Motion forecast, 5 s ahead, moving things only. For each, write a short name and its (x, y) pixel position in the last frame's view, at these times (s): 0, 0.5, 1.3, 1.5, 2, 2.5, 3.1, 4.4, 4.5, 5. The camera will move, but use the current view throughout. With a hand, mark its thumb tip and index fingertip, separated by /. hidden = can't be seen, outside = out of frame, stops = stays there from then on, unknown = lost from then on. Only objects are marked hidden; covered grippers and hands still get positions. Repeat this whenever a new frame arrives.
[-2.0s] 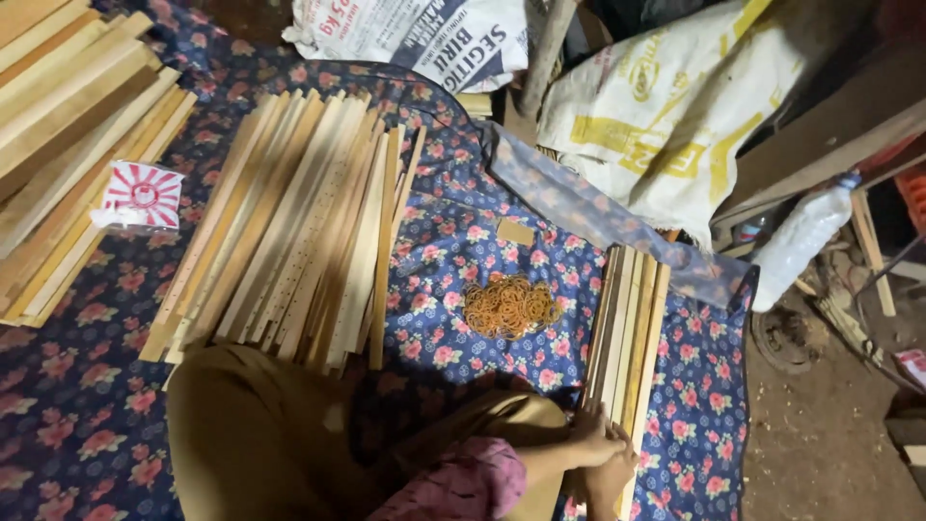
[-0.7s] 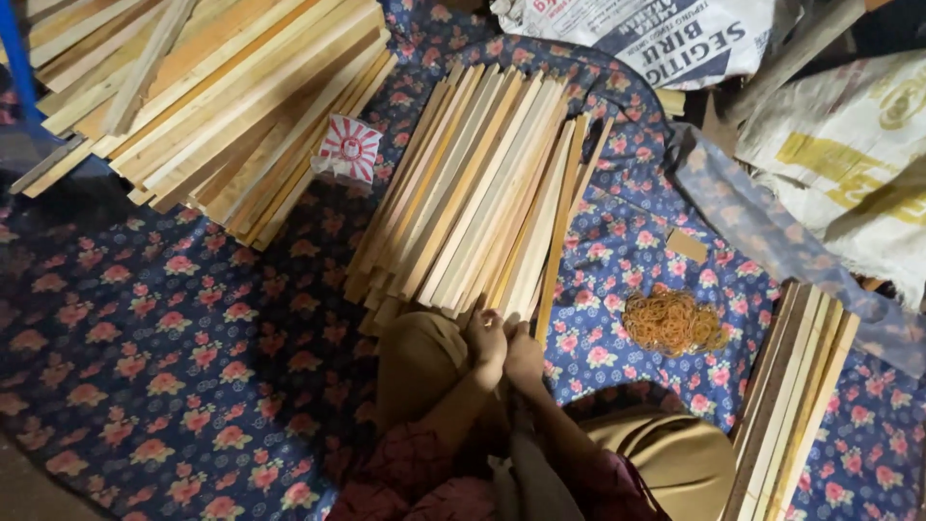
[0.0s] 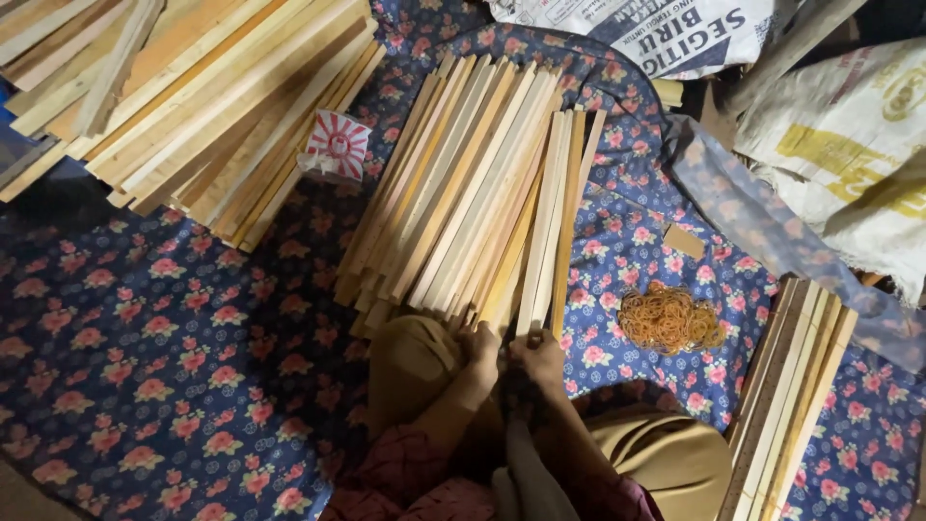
bundle of wooden slats: (541, 224) (540, 237) (546, 281) (544, 281) (543, 281) (542, 283) (544, 288) (572, 388) (551, 409) (540, 441)
left hand: (480, 321)/(480, 326) (500, 315)/(481, 314) (529, 365)/(534, 362) (537, 363)/(547, 363) (540, 372)/(536, 369) (544, 375)/(540, 375) (541, 340)/(543, 355) (562, 399)/(550, 389) (544, 424)/(533, 409) (529, 460)/(504, 439)
right hand: (510, 345)/(528, 337) (534, 331)/(540, 333) (546, 381)/(546, 372) (544, 390)/(547, 378) (544, 396)/(551, 388) (545, 403)/(547, 392) (542, 389)/(533, 377) (613, 398)/(586, 391) (684, 394)/(644, 364) (643, 396)/(643, 380)

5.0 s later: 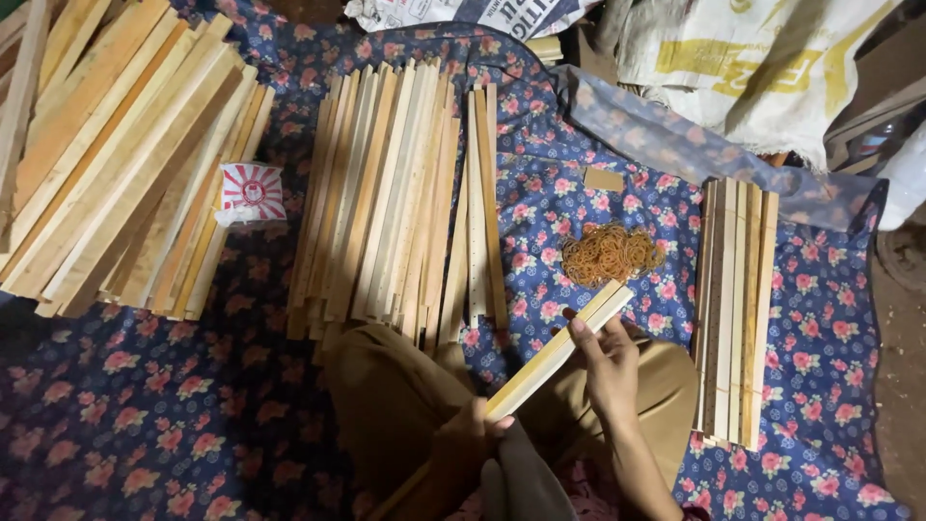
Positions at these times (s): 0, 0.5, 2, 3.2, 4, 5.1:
bundle of wooden slats: (509, 399) (504, 401) (556, 374) (541, 382) (541, 357) (535, 363)
orange rubber band: hidden hidden hidden hidden (616, 291) (598, 311)
left hand: (509, 422)/(484, 412) (502, 417)/(487, 420) (578, 375)/(558, 380) (587, 344)/(579, 360) (560, 329)/(563, 356) (559, 330)/(560, 353)
right hand: (578, 326)/(577, 312) (576, 337)/(571, 321) (597, 328)/(620, 300) (602, 320)/(609, 303) (615, 293)/(613, 294) (587, 318)/(592, 306)

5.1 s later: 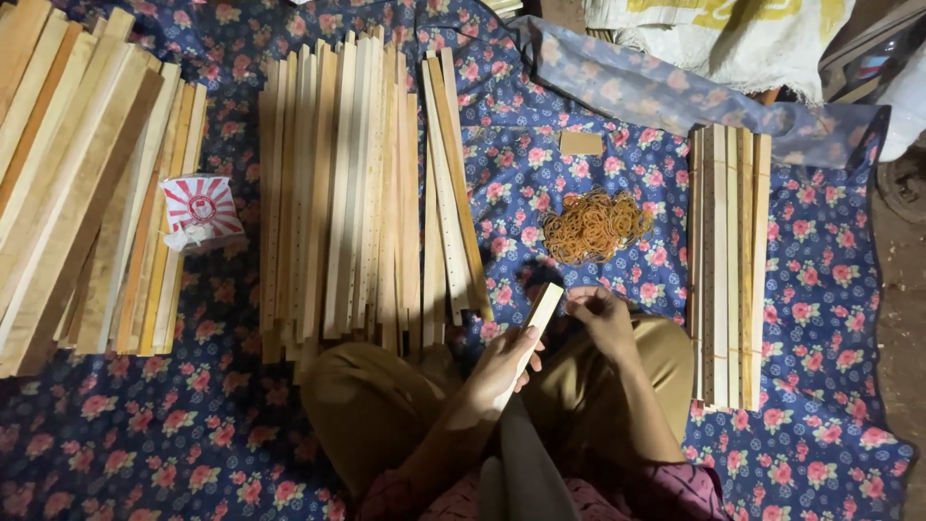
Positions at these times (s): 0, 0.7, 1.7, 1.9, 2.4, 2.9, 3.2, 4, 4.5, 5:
bundle of wooden slats: (514, 365) (503, 378) (509, 385) (523, 392) (533, 387) (527, 388) (510, 381) (510, 390) (527, 396) (528, 390)
orange rubber band: (576, 300) (537, 341) (571, 313) (566, 324) (571, 337) (565, 327) (546, 326) (547, 325) (568, 331) (589, 305)
left hand: (534, 329)/(539, 350) (525, 336)/(531, 349) (535, 348)/(544, 359) (550, 358)/(554, 368) (557, 356)/(551, 377) (552, 357)/(549, 376) (528, 340)/(534, 354) (527, 340)/(542, 358) (555, 354)/(559, 371) (544, 389)/(540, 398)
right hand: (565, 309)/(569, 295) (539, 337)/(537, 339) (594, 311)/(588, 291) (558, 328)/(554, 309) (553, 337)/(557, 291) (535, 324)/(555, 313) (557, 327)/(569, 305) (589, 323)/(574, 302) (559, 311)/(558, 297) (598, 265)/(595, 264)

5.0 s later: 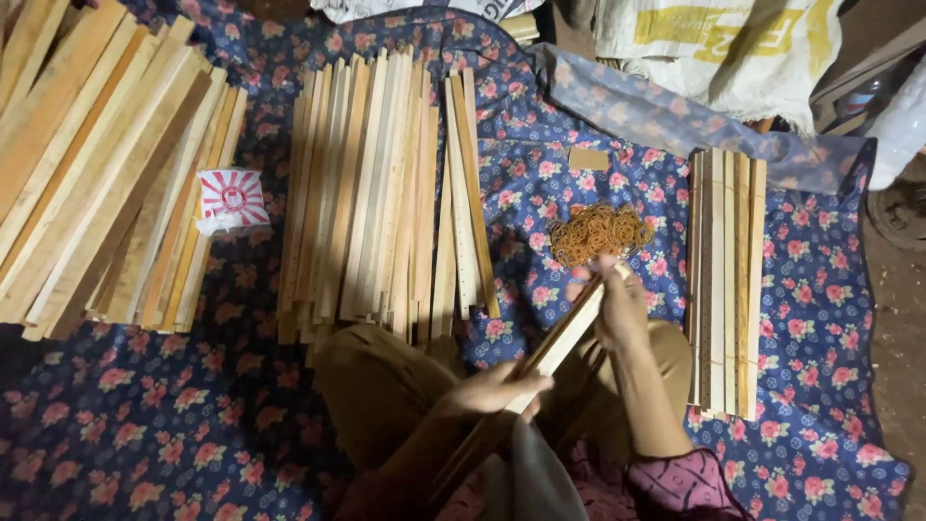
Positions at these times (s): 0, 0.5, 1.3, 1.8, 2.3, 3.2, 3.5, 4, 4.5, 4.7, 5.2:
bundle of wooden slats: (535, 373) (535, 360) (540, 355) (542, 359) (537, 358) (470, 299) (423, 217) (523, 197) (531, 362) (532, 375) (530, 367)
orange rubber band: (596, 294) (609, 276) (615, 279) (612, 290) (603, 290) hidden hidden hidden hidden hidden hidden
left hand: (550, 373)/(546, 386) (538, 370)/(538, 371) (542, 370)/(540, 374) (547, 374)/(545, 376) (541, 369)/(534, 379) (514, 302)/(482, 257) (470, 222)/(480, 209) (530, 217)/(520, 234) (544, 378)/(529, 372) (543, 381)/(536, 379) (543, 362)/(538, 375)
right hand: (606, 256)/(603, 256) (592, 270)/(570, 281) (626, 269)/(585, 265) (608, 273)/(588, 284) (600, 277)/(577, 281) (612, 311)/(600, 311) (584, 290)/(530, 316) (583, 315)/(570, 305) (577, 310)/(573, 296) (572, 316)/(571, 301) (560, 308)/(567, 302)

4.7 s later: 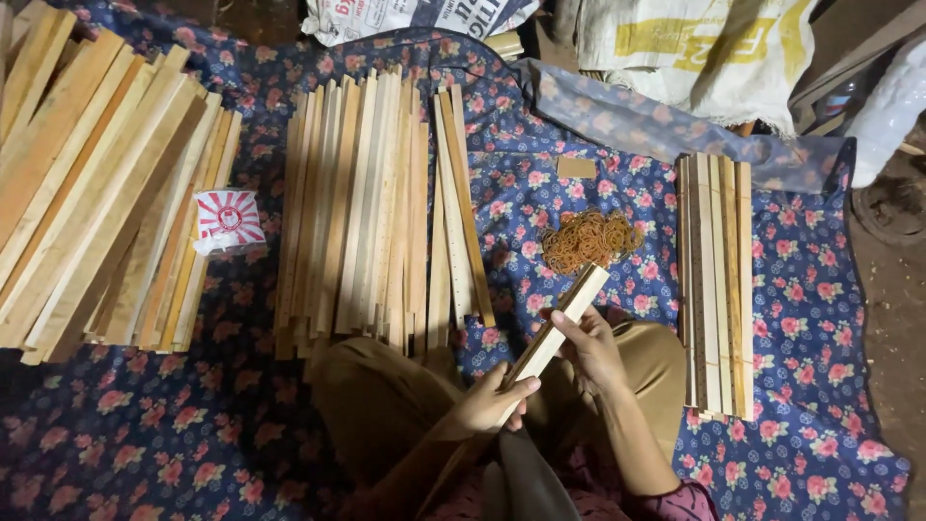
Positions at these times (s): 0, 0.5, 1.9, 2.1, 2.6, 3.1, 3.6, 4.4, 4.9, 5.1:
bundle of wooden slats: (521, 379) (521, 372) (507, 331) (509, 327) (505, 347) (508, 359) (510, 383) (511, 366) (477, 426) (491, 418)
orange rubber band: hidden hidden (583, 257) (573, 265) (537, 330) (556, 323) (562, 331) (560, 313) (597, 365) (573, 372)
left hand: (532, 384)/(527, 384) (533, 366)/(529, 380) (505, 318)/(522, 339) (508, 313)/(521, 320) (514, 320)/(528, 333) (502, 352)/(525, 355) (517, 380)/(526, 391) (517, 370)/(519, 325) (523, 425)/(530, 380) (511, 426)/(536, 387)
right hand: (558, 318)/(557, 304) (547, 312)/(553, 306) (581, 262)/(583, 258) (584, 272)/(581, 267) (556, 325)/(549, 326) (573, 324)/(567, 299) (555, 352)/(546, 325) (588, 330)/(573, 313) (584, 329)/(562, 319) (620, 320)/(561, 307)

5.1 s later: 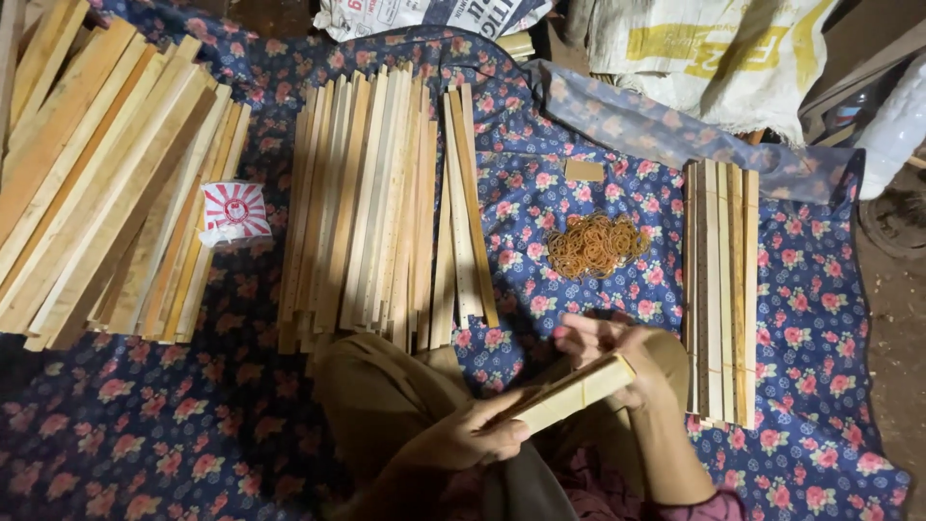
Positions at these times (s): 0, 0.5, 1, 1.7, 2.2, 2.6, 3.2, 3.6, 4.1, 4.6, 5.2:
bundle of wooden slats: (499, 428) (500, 429) (509, 396) (506, 387) (506, 388) (510, 388) (515, 384) (520, 383) (571, 305) (588, 297) (596, 322)
orange rubber band: (584, 384) (587, 375) (581, 340) (587, 317) (586, 322) (585, 319) (585, 326) (587, 327) (693, 207) (693, 202) (699, 227)
left hand: (520, 437)/(545, 397) (516, 424)/(543, 409) (531, 392)/(539, 385) (555, 358)/(549, 335) (562, 356)/(554, 356) (566, 359)/(557, 351) (564, 362)/(550, 357) (567, 362)/(552, 364) (477, 342)/(491, 400) (511, 351)/(520, 364) (526, 398)/(536, 396)
right hand: (633, 332)/(573, 317) (591, 400)/(577, 354) (626, 299)/(594, 268) (587, 324)/(552, 315) (601, 305)/(575, 302) (611, 300)/(589, 292) (580, 334)/(573, 314) (589, 314)/(573, 302) (716, 171)/(686, 186) (730, 176)/(678, 186) (710, 207)/(675, 222)

